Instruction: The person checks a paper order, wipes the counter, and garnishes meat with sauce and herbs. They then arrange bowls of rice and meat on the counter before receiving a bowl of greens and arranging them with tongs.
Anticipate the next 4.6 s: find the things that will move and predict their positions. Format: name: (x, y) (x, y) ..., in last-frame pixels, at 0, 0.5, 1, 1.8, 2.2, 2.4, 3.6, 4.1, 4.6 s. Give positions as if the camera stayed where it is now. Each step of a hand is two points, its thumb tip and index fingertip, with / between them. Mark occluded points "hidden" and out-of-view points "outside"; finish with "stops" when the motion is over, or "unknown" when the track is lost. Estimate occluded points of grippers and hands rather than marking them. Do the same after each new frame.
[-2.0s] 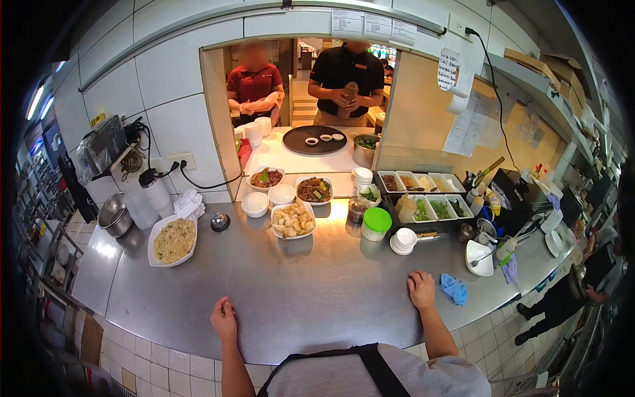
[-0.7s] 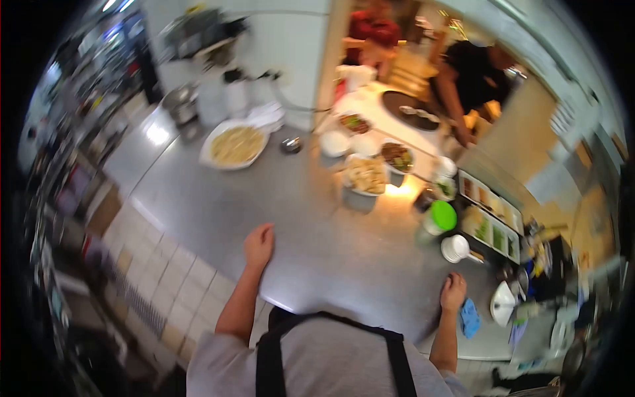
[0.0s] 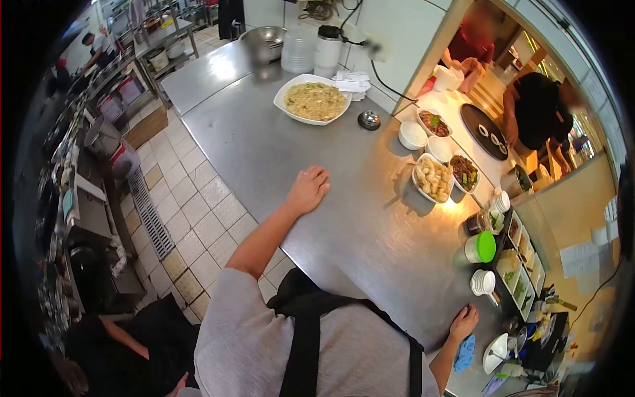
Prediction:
left hand: (326, 184)/(321, 173) (211, 160)/(197, 159) (334, 234)/(333, 219) (442, 386)/(456, 378) (465, 369)/(477, 359) (474, 360)/(481, 350) (453, 362)/(455, 360) (454, 361)/(454, 358) (457, 354)/(458, 344)
right hand: (467, 309)/(472, 305) (467, 310)/(472, 306) (468, 312)/(471, 309) outside outside outside outside outside (474, 377)/(469, 374)

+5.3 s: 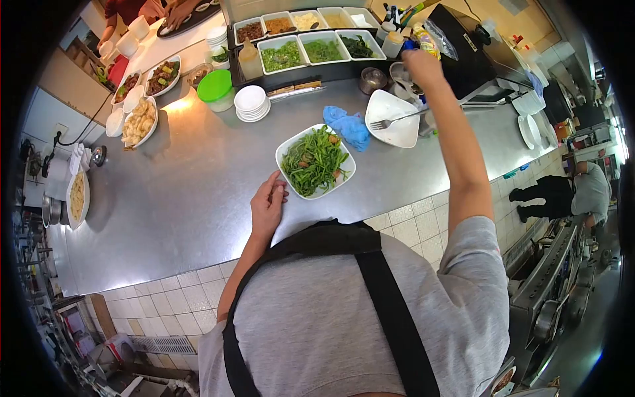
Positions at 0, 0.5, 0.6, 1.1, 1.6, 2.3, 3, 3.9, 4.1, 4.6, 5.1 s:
white square bowl of stir-fried greens: (316, 162) (313, 168) (311, 168) (270, 163) (260, 158) (273, 157) (296, 159) (300, 156) (300, 157) (298, 157) (295, 154)
metal tongs: (408, 77) (480, 90) (450, 142) (349, 138) (337, 130) (421, 129) (335, 186) (359, 166) (359, 166) (369, 166) (370, 163)
left hand: (280, 188)/(280, 172) (296, 191)/(284, 168) (295, 189)/(286, 166) (291, 183)/(288, 158) stops
right hand: (408, 62)/(409, 62) (486, 127)/(485, 117) (456, 155)/(452, 140) (373, 143)/(373, 139) (357, 119)/(358, 115) (438, 138)/(441, 134) (354, 199)/(353, 190) (380, 177)/(381, 172) (380, 174)/(381, 170) (391, 177)/(392, 173) (392, 175)/(390, 172)

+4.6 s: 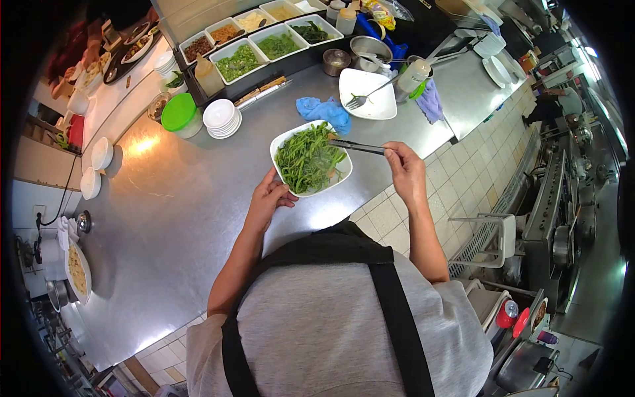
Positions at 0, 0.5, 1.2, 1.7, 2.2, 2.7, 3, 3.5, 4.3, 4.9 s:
metal tongs: (360, 147) (359, 144) (370, 131) (353, 137) (375, 122) (372, 111) (333, 146) (335, 155) (341, 173) (385, 115)
right hand: (388, 152)/(386, 147) (386, 149)/(384, 147) (396, 134)/(396, 128) (382, 139)/(372, 131) (404, 121)/(400, 114) (400, 116)/(398, 108) (365, 143)/(359, 136) (365, 154)/(360, 147) (368, 169)/(363, 163) (421, 119)/(419, 114)

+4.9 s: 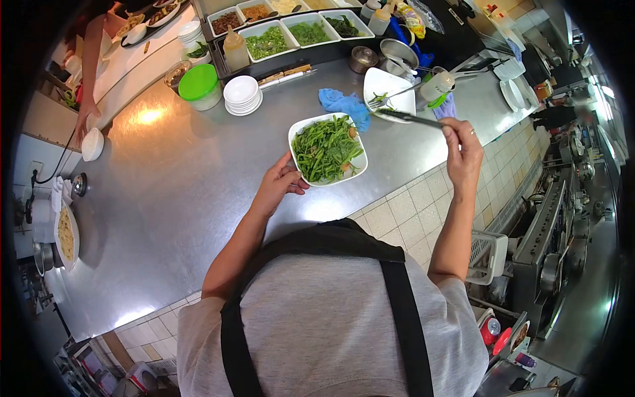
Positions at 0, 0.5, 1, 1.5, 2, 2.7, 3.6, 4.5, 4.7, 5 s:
metal tongs: (413, 118) (369, 118) (314, 129) (352, 106) (388, 105) (364, 167) (360, 128) (370, 146) (347, 147) (333, 157)
right hand: (446, 128)/(445, 123) (399, 122)/(395, 114) (332, 134)/(321, 127) (384, 106)/(378, 99) (413, 111)/(412, 105) (376, 180)/(375, 169) (382, 151)/(378, 136) (387, 164)/(385, 150) (371, 165)/(366, 151) (354, 173)/(351, 159)

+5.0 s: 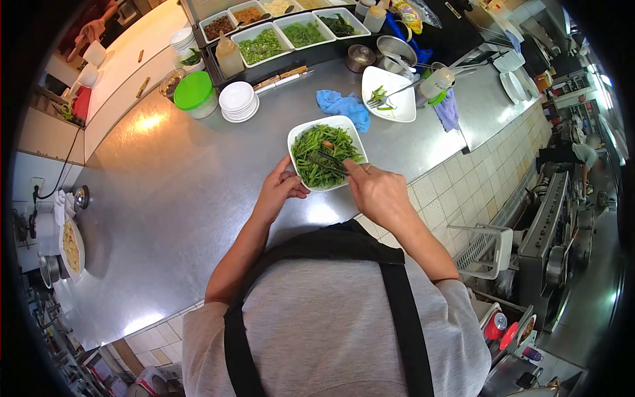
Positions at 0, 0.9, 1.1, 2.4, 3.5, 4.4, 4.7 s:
metal tongs: (332, 163) (372, 173) (365, 174) (336, 177) (359, 158) (370, 155) (360, 154)
right hand: (354, 179)/(351, 164) (395, 180)/(390, 169) (387, 180)/(381, 171) (361, 185)/(354, 174) (388, 166)/(380, 154) (394, 165)/(387, 155) (388, 166)/(382, 154)

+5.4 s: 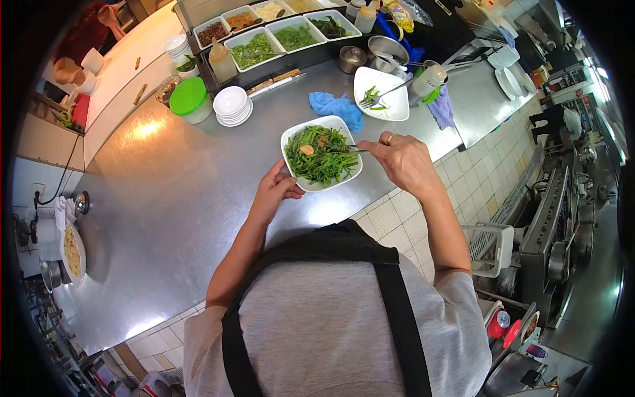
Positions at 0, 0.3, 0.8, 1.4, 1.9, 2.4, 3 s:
metal tongs: (344, 149) (364, 140) (392, 114) (342, 148) (394, 97) (381, 128) (346, 154)
right hand: (380, 155)/(368, 146) (397, 144)/(384, 133) (412, 128)/(405, 115) (376, 145)/(363, 140) (413, 116)/(409, 106) (402, 143)/(399, 132) (371, 166)/(366, 157)

